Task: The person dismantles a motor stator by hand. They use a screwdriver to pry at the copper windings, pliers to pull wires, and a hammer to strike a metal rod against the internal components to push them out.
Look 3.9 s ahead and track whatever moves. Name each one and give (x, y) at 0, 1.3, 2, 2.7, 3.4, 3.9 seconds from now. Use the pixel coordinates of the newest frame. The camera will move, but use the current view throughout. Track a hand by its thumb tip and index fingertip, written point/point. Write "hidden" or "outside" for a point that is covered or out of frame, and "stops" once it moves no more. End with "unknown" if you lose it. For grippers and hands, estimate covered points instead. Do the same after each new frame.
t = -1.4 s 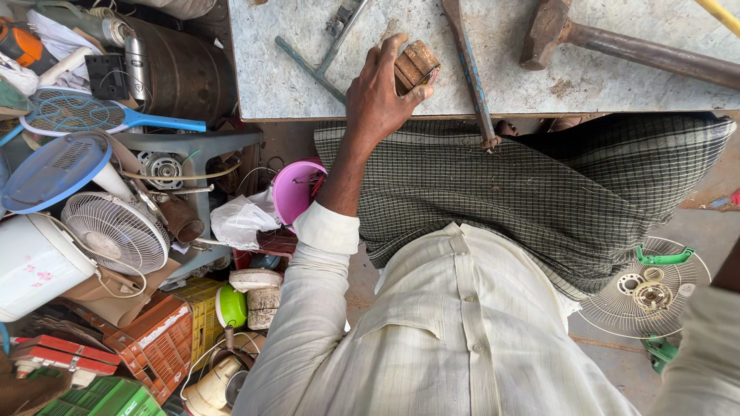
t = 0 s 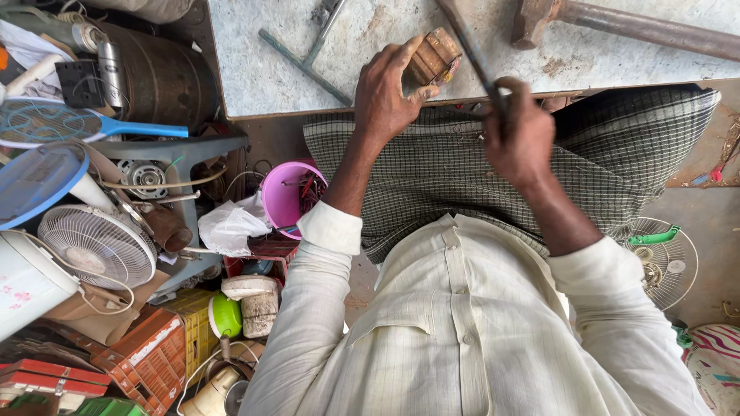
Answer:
small rusty motor stator: (434, 58) (458, 65) hidden hidden hidden hidden
long metal chisel rod: (480, 65) (523, 96) (490, 66) (461, 61) (495, 28) (503, 33)
rusty hammer with metal handle: (619, 23) (619, 23) (619, 23) (630, 19) (707, 85) hidden
left hand: (438, 91)/(416, 32) (475, 81)/(474, 13) (504, 74)/(495, 22) (481, 53)/(464, 34) (485, 50)/(471, 16) (484, 54)/(470, 33)
right hand: (492, 103)/(503, 80) (559, 113)/(577, 123) (503, 90)/(534, 93) (600, 36)/(630, 17) outside (737, 110)/outside

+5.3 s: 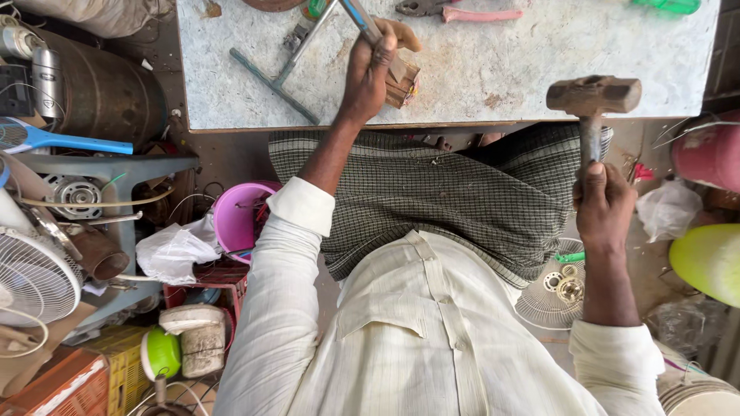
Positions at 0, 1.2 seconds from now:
long metal chisel rod: (363, 23) (425, 91)
rusty hammer with metal handle: (591, 136) (558, 126)
left hand: (388, 39)/(402, 38) (451, 86)/(424, 84)
right hand: (598, 160)/(580, 185) (559, 149)/(546, 170)

